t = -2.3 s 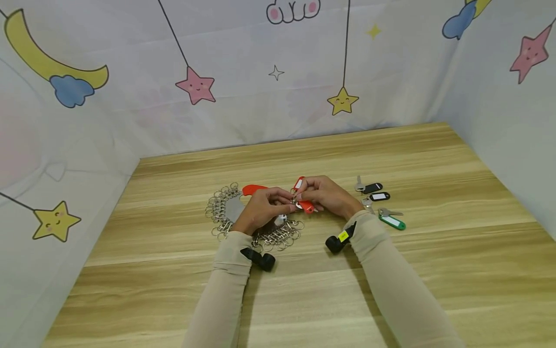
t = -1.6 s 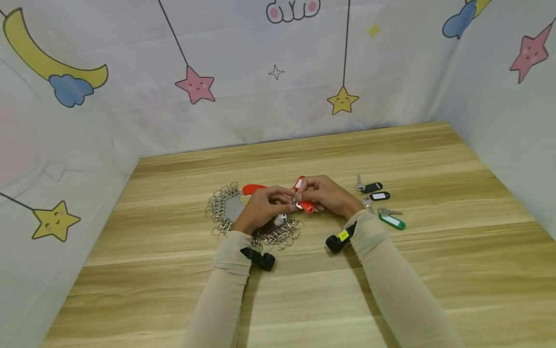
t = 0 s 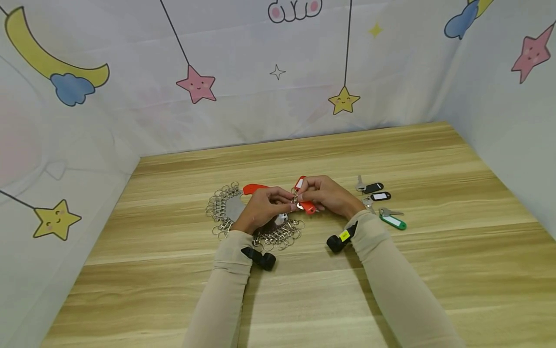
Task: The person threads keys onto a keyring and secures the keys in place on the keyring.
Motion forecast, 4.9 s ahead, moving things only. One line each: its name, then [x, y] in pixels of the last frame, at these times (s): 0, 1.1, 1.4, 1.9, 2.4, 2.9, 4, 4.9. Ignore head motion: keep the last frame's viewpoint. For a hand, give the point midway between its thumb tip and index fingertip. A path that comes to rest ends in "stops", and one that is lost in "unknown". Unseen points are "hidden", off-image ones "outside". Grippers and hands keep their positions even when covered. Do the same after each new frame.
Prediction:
key with black tag: [371, 187] [371, 187] [371, 187] [371, 187] [371, 187] [371, 187] [371, 187] [349, 168]
left hand: [292, 202] [292, 202] [292, 203] [291, 203] [291, 204] [293, 207] [299, 221] [292, 207]
right hand: [295, 197] [294, 197] [294, 197] [294, 198] [295, 200] [296, 200] [366, 163] [355, 160]

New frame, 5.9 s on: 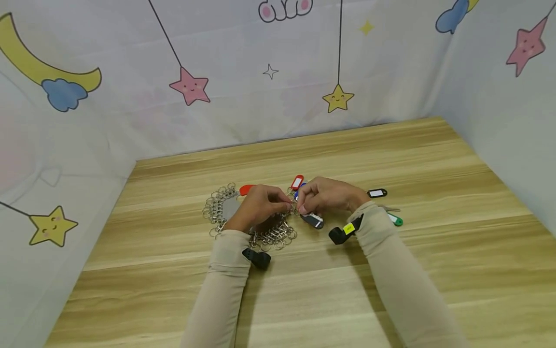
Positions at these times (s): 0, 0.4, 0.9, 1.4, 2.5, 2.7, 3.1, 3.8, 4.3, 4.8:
key with black tag: [312, 219] [305, 215] [305, 215] [304, 213] [300, 219] [300, 217] [293, 221] [304, 214] [306, 205] [305, 202]
right hand: [297, 211] [294, 206] [293, 205] [291, 204] [288, 202] [288, 202] [282, 206] [287, 208] [289, 202] [287, 198]

